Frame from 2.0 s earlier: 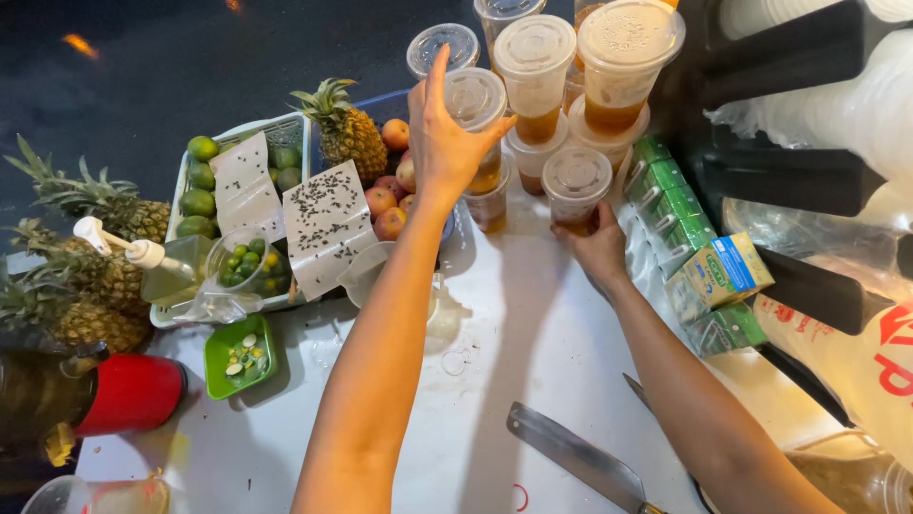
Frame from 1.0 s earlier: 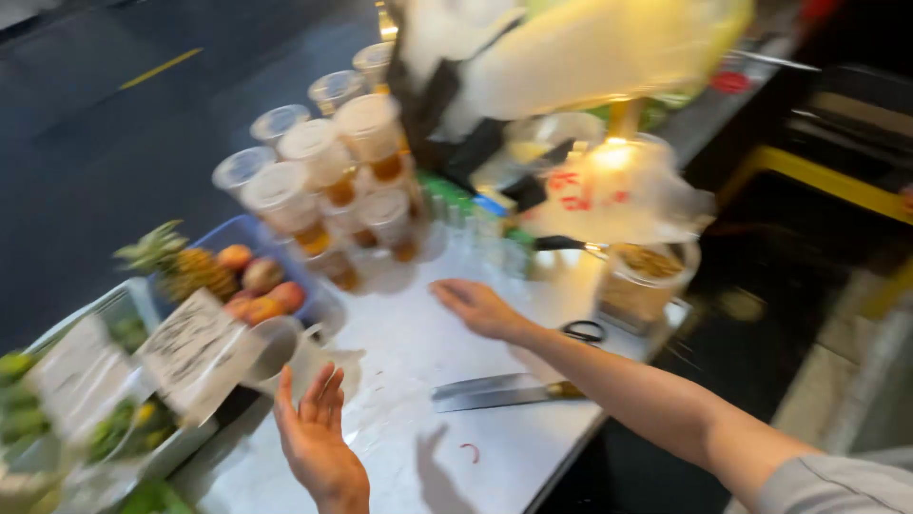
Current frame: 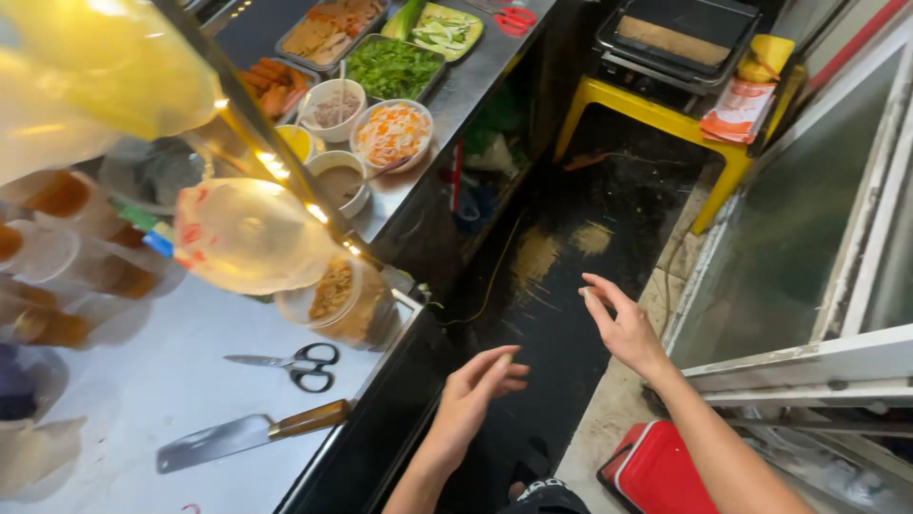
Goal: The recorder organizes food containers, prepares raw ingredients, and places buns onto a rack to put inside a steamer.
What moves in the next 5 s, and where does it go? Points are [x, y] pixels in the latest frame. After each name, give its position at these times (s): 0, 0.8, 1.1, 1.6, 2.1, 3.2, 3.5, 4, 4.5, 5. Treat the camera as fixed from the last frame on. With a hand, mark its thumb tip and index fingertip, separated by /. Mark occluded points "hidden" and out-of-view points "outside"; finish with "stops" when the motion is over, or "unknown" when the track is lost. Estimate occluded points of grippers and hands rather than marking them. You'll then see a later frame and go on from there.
left hand: [503, 361]/[518, 350] [528, 184]/[548, 196] [593, 98]/[595, 108] [628, 51]/[616, 47] [632, 68]/[629, 56] [563, 128]/[554, 135] [532, 160]/[525, 169] [540, 154]/[531, 162] [541, 143]/[531, 151] [560, 194]/[550, 201]
right hand: [589, 298]/[588, 275] [680, 187]/[670, 183] [677, 110]/[665, 112] [625, 89]/[614, 93] [612, 108]/[605, 102] [596, 58]/[585, 71] outside outside outside/[404, 7] outside/[439, 5]

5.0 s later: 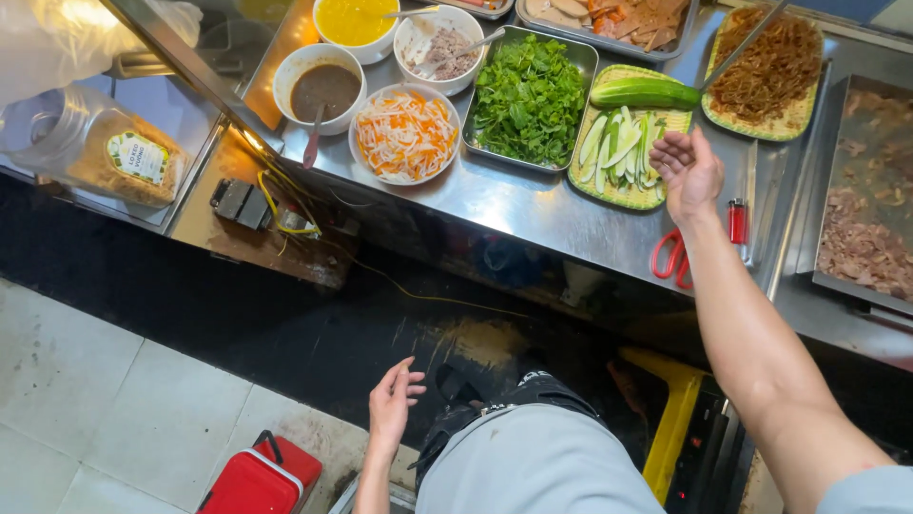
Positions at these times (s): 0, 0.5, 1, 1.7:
left hand: [405, 370]/[411, 358] [418, 365]/[425, 353] [375, 437]/[383, 422] [362, 441]/[373, 427]
right hand: [698, 130]/[667, 139] [653, 128]/[626, 135] [538, 97]/[512, 105] [382, 149]/[376, 151]

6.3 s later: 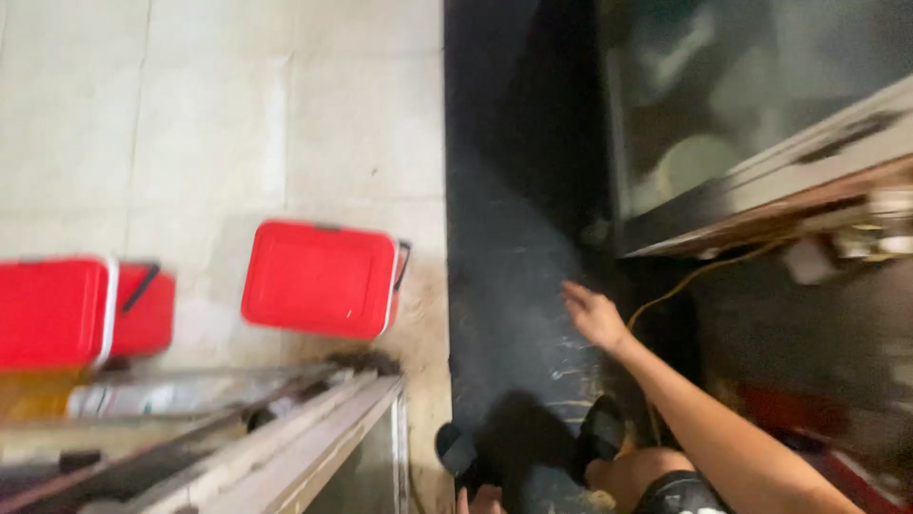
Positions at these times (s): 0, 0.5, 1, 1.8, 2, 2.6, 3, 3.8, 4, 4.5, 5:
right hand: [570, 303]/[565, 283] outside outside outside outside outside outside unknown

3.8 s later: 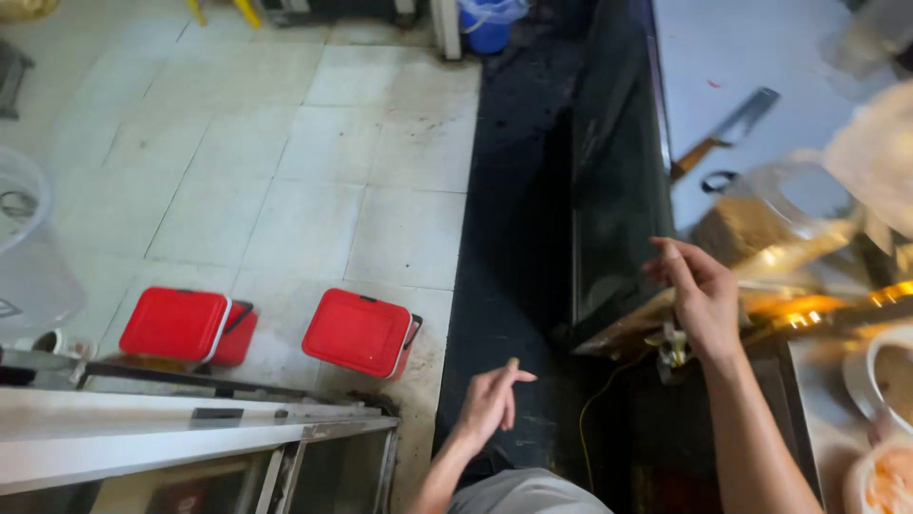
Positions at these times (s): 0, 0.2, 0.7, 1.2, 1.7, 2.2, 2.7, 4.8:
left hand: [514, 365]/[534, 381] [418, 314]/[448, 331] [328, 224]/[365, 225] [320, 253]/[328, 259] [259, 202]/[283, 190] [316, 141]/[318, 128] [356, 77]/[354, 66] unknown
right hand: [669, 252]/[655, 244] [547, 187]/[536, 186] [376, 72]/[371, 83] [259, 125]/[259, 140] [156, 149]/[165, 163] [184, 198]/[200, 210] [293, 168]/[309, 177] [261, 140]/[273, 152]

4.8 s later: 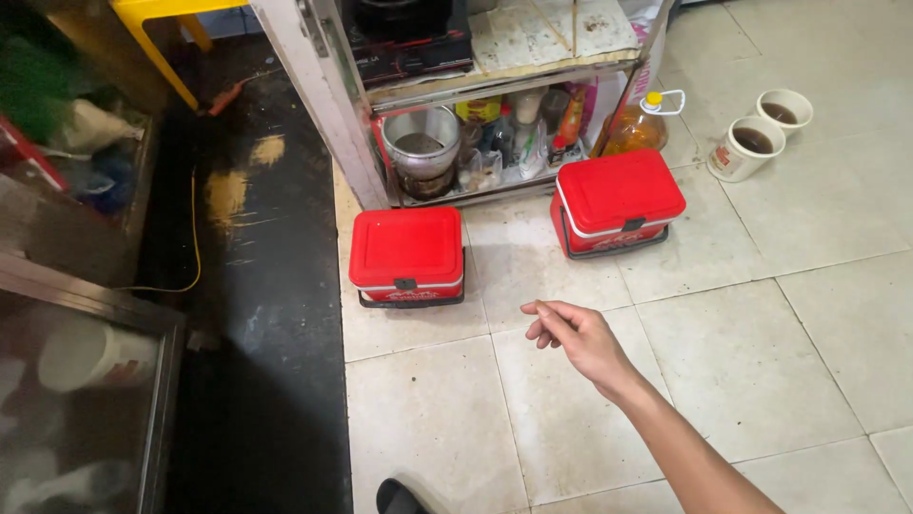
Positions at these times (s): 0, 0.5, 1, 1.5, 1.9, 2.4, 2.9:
right hand: [537, 310]/[518, 313] [491, 270]/[473, 276] outside outside outside outside outside

